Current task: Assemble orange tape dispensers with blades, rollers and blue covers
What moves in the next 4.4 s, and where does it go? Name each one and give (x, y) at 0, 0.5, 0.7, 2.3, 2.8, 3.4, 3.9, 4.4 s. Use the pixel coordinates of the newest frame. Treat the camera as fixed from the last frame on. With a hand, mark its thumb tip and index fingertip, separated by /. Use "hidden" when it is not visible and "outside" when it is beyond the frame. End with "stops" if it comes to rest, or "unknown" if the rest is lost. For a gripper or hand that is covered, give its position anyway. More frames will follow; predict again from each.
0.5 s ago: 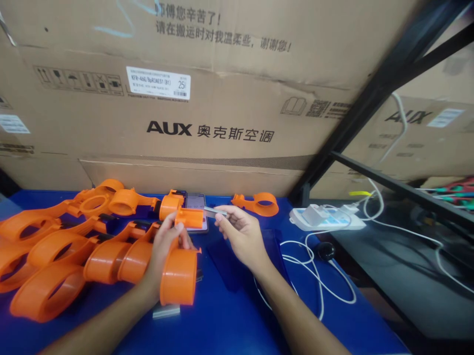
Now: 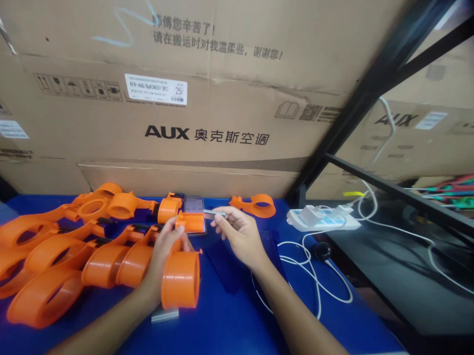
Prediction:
orange tape dispenser: (182, 261) (184, 263) (187, 265) (182, 263) (189, 276) (190, 278) (191, 279) hidden
silver metal blade: (214, 213) (205, 217) (201, 216) (188, 212) hidden hidden hidden hidden
black roller: hidden hidden hidden (216, 214) (195, 224) (199, 226) (200, 227) hidden
right hand: (216, 215)/(213, 212) (212, 218)/(209, 216) (211, 218)/(210, 213) (222, 219)/(219, 212) (207, 233)/(199, 211) (226, 229)/(225, 217) (232, 233)/(228, 234) (221, 219)/(219, 207)

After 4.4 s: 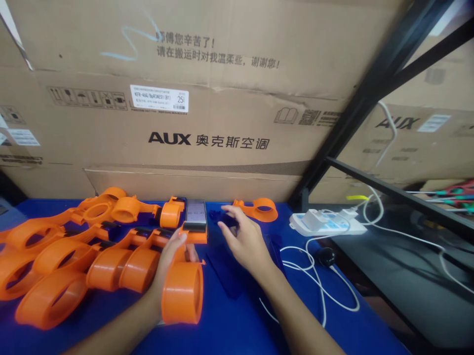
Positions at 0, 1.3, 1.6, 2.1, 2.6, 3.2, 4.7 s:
orange tape dispenser: hidden (198, 285) (199, 285) (200, 283) (191, 301) (195, 298) (203, 282)
translucent blue cover: (229, 221) (205, 236) (203, 235) (201, 233) (207, 248) (195, 246) (183, 236)
right hand: (222, 223)/(220, 211) (209, 240)/(199, 218) (207, 238)/(197, 224) (208, 240)/(195, 228) (208, 233)/(197, 222) (200, 241)/(205, 234) (215, 227)/(216, 233)

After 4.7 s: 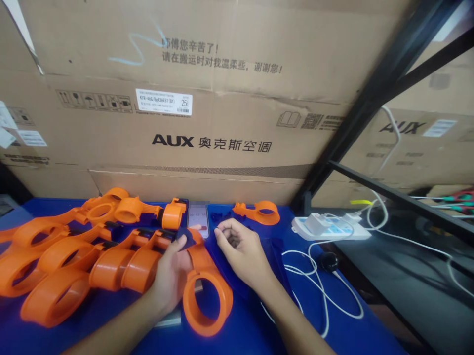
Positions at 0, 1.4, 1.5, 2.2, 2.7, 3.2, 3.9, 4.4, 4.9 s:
orange tape dispenser: (204, 284) (197, 295) (202, 282) (206, 261) (200, 242) (200, 236) (200, 238) (214, 278) (227, 264)
black roller: hidden hidden hidden hidden hidden hidden hidden (198, 233) (230, 227)
translucent blue cover: (184, 238) (182, 247) (181, 242) (197, 236) (211, 242) (211, 246) (214, 239) (210, 251) hidden
left hand: (187, 233)/(208, 231) (181, 239)/(199, 227) (180, 236)/(192, 221) (185, 235)/(184, 219) (187, 239)/(180, 214) (192, 238)/(179, 219) (178, 234)/(181, 218) (204, 246)/(203, 232) (196, 238)/(200, 231)
right hand: (217, 229)/(218, 235) (210, 237)/(199, 216) (212, 235)/(207, 212) (211, 244)/(205, 227) (208, 256)/(208, 220) (209, 258)/(206, 226) (213, 250)/(213, 217) (216, 243)/(206, 223) (228, 227)/(229, 218)

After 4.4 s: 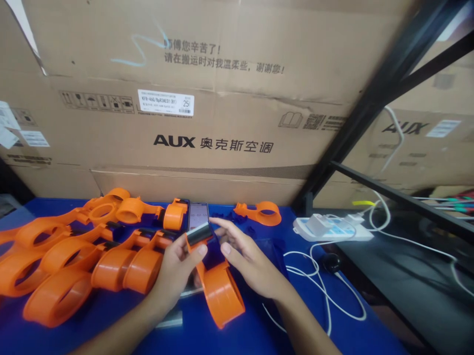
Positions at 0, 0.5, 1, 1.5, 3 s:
orange tape dispenser: (216, 279) (230, 266) (236, 265) stops
orange tape dispenser: (260, 213) (260, 213) (260, 213) (260, 213) (242, 219)
black roller: (200, 234) (232, 228) (236, 238) (236, 238) hidden
left hand: (206, 247)/(205, 233) (199, 238)/(202, 232) (205, 248)/(205, 248) (209, 254)/(211, 257) (207, 249)/(212, 232)
right hand: (218, 244)/(208, 224) (230, 228)/(231, 219) (234, 228)/(238, 223) (252, 243)/(256, 226) (262, 213)/(259, 202)

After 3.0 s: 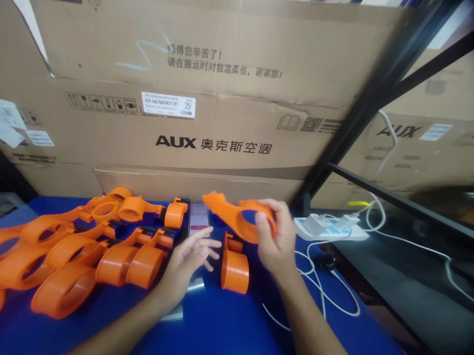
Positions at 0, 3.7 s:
orange tape dispenser: (241, 217) (180, 268)
silver metal blade: (195, 285) (215, 240)
left hand: (207, 245)/(212, 230) (184, 228)/(192, 251)
right hand: (260, 211)/(257, 201) (225, 238)/(217, 233)

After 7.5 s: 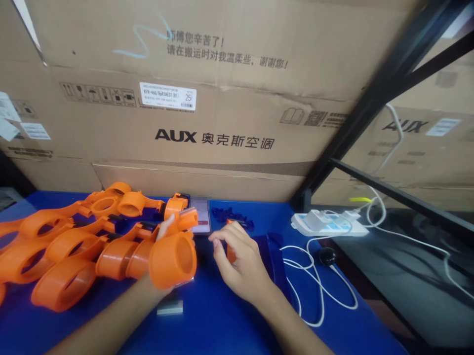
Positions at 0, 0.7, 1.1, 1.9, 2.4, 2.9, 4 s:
orange tape dispenser: hidden hidden (177, 264) (201, 286) (187, 270) (182, 259) (184, 261)
black roller: hidden (202, 262) (215, 236) (208, 230) (195, 220) (189, 215) (191, 215)
right hand: (219, 242)/(211, 244) (192, 294)/(192, 288) (221, 244)/(222, 238) (219, 240)/(213, 227) (244, 216)/(244, 203) (252, 227)/(251, 226) (250, 225)/(248, 230)

